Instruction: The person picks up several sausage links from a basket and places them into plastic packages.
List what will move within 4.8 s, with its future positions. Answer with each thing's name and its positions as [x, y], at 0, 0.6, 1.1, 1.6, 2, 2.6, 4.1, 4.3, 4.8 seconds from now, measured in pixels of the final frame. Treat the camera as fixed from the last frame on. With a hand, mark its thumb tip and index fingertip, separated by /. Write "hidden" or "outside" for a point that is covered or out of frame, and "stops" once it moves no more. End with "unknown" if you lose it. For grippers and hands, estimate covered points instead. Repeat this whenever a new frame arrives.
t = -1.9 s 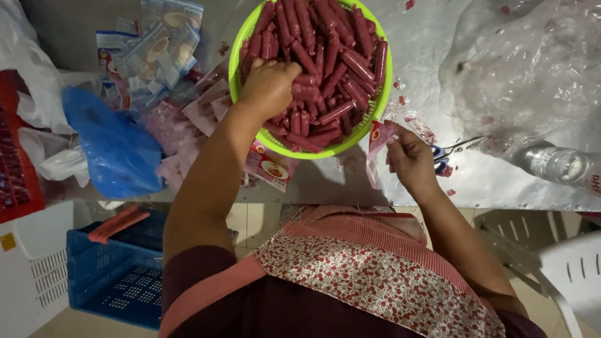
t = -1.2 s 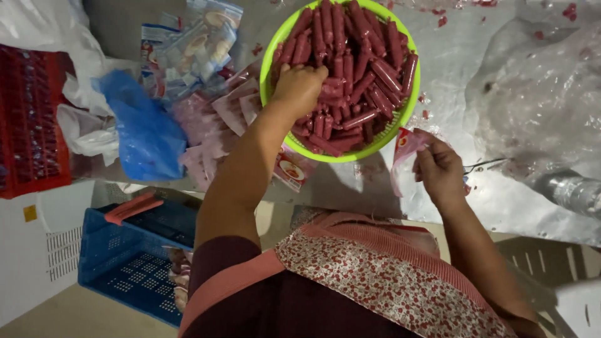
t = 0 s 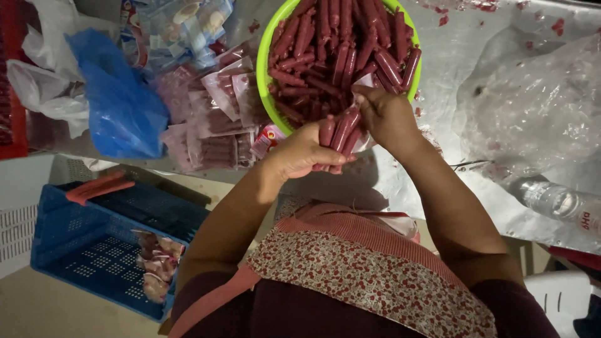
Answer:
pink plastic sausage package: [359, 117] [358, 105] [344, 120] [344, 120] [337, 127] [349, 122] [335, 135] [333, 134] [334, 140]
handful of red sausages: [340, 134] [348, 120] [343, 134] [342, 127] [332, 130] [344, 129] [318, 139] [320, 141] [332, 146]
left hand: [349, 162]/[349, 138] [348, 133]/[347, 110] [326, 128]/[340, 126] [329, 157]/[329, 126] [314, 151]/[319, 122] [338, 153]/[331, 141] [327, 168]/[318, 116] [312, 162]/[304, 113] [296, 136]/[302, 122]
right hand: [356, 97]/[351, 89] [355, 104]/[349, 100] [376, 120]/[382, 116] [351, 126]/[346, 118] [358, 128]/[350, 118] [359, 128]/[355, 105] [368, 113]/[328, 115] [368, 139]/[324, 126] [343, 157]/[324, 118]

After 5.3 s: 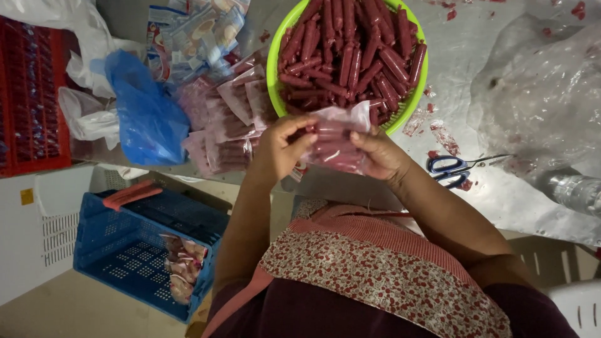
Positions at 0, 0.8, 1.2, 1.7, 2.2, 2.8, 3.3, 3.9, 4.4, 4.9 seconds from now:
pink plastic sausage package: [336, 139] [336, 135] [323, 138] [222, 115] [234, 117] [226, 109] stops
pink plastic sausage package: [289, 156] [289, 156] [289, 156] [289, 156] [289, 156] [280, 150] [259, 148] [285, 103] [339, 148] [367, 177]
handful of red sausages: [334, 145] [336, 138] [325, 142] [223, 117] [235, 118] [228, 111] stops
left hand: [318, 145]/[316, 125] [297, 117]/[292, 102] [319, 131]/[305, 130] [193, 127]/[195, 128] [209, 114]/[208, 116] [217, 120]/[213, 112] [227, 133]/[219, 122] [282, 127]/[282, 117] [323, 146]/[326, 135] [373, 171]/[367, 161]
right hand: [345, 139]/[335, 123] [345, 126]/[327, 111] [334, 125]/[329, 120] [302, 162]/[300, 148] [273, 173]/[283, 151] [277, 165]/[283, 139] [274, 152]/[275, 152] [319, 128]/[320, 118] [337, 143]/[339, 144] [368, 154]/[371, 163]

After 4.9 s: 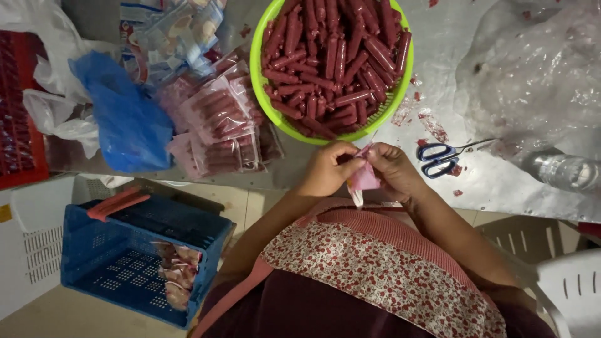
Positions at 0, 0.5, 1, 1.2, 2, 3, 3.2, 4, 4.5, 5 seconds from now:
pink plastic sausage package: [362, 174] [421, 145] [423, 149] [416, 150] [404, 139] [410, 133] [435, 131] [385, 107] [363, 113] [362, 98]
handful of red sausages: hidden hidden hidden hidden hidden hidden hidden [346, 85] [349, 95] [343, 101]
left hand: [368, 168]/[362, 158] [346, 145]/[342, 122] [350, 120]/[357, 90] [348, 110]/[358, 87] [367, 114]/[362, 94] [360, 115]/[373, 91] [355, 118]/[363, 97] [354, 81]/[337, 54] [348, 106]/[340, 86] [359, 114]/[347, 88]
right hand: [362, 151]/[366, 160] [445, 132]/[446, 126] [440, 134]/[440, 129] [433, 137]/[433, 130] [424, 126]/[421, 120] [430, 123]/[429, 112] [454, 116]/[456, 104] [394, 94]/[389, 79] [374, 84]/[366, 96] [364, 86]/[357, 87]

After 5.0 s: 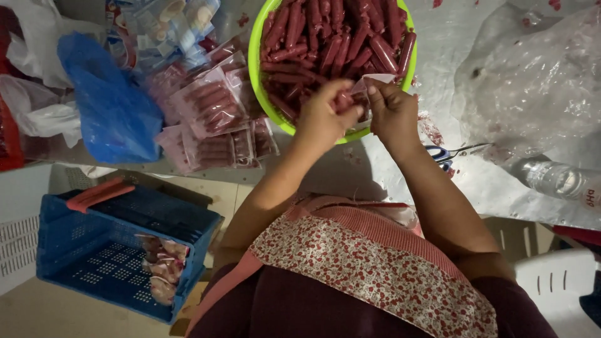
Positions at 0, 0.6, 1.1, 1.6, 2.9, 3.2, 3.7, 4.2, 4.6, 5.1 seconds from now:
pink plastic sausage package: [366, 99] [375, 102] [365, 87] [350, 102] [289, 114] [249, 131] [217, 92] [209, 105] stops
handful of red sausages: [347, 100] [360, 93] [364, 97] [351, 112] [289, 117] [251, 133] [220, 92] [210, 107] stops
left hand: [363, 115]/[352, 88] [375, 88]/[368, 81] [356, 99]/[362, 83] [325, 125]/[334, 93] [268, 125]/[252, 96] [229, 120]/[223, 119] [204, 84]/[197, 79] [174, 82]/[169, 75] [174, 88]/[163, 78] [179, 90]/[168, 84]
right hand: [369, 87]/[362, 86] [385, 83]/[376, 98] [378, 96]/[377, 86] [362, 129]/[340, 104] [295, 109]/[294, 97] [247, 116]/[249, 108] [243, 147]/[239, 128] [255, 146]/[253, 132] [261, 146]/[260, 135] [265, 152]/[266, 141]

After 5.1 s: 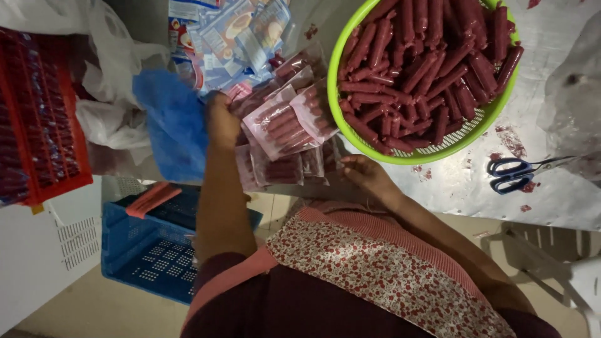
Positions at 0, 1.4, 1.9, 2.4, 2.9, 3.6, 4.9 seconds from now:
pink plastic sausage package: [239, 93] [403, 165] [423, 191] [447, 184] [445, 191] [496, 156] [436, 124]
left hand: [240, 106]/[230, 101] [365, 190]/[372, 197] [384, 192]/[389, 200] [449, 203]/[456, 201] [457, 198]/[454, 194] [407, 132]/[388, 94] [415, 117]/[412, 109]
right hand: [340, 174]/[339, 161] [453, 99]/[377, 117] [419, 187]/[422, 184] [433, 177]/[436, 174] [450, 183]/[448, 190] [528, 160]/[523, 144] [457, 109]/[442, 102]

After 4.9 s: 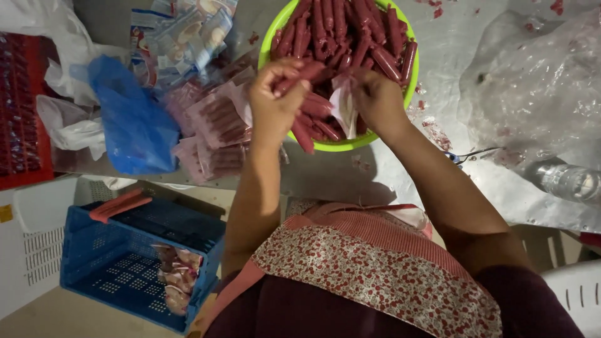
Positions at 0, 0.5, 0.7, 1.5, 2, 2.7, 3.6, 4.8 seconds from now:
pink plastic sausage package: [345, 103] [347, 124] [349, 127] [347, 122] [346, 111] [348, 106] [356, 103] [356, 107]
handful of red sausages: [302, 94] [327, 102] [334, 98] [337, 91] [335, 98] [337, 96] [352, 99] hidden
left hand: [305, 84]/[298, 74] [341, 109]/[333, 105] [345, 107]/[342, 103] [340, 98]/[332, 90] [327, 102]/[321, 99] [330, 105]/[324, 98] [315, 42]/[312, 27] [355, 120]/[350, 110]
right hand: [359, 89]/[346, 83] [344, 86]/[341, 97] [344, 93]/[340, 101] [348, 89]/[345, 100] [355, 77]/[348, 87] [352, 76]/[345, 85] [377, 85]/[370, 101] [353, 98]/[356, 111]

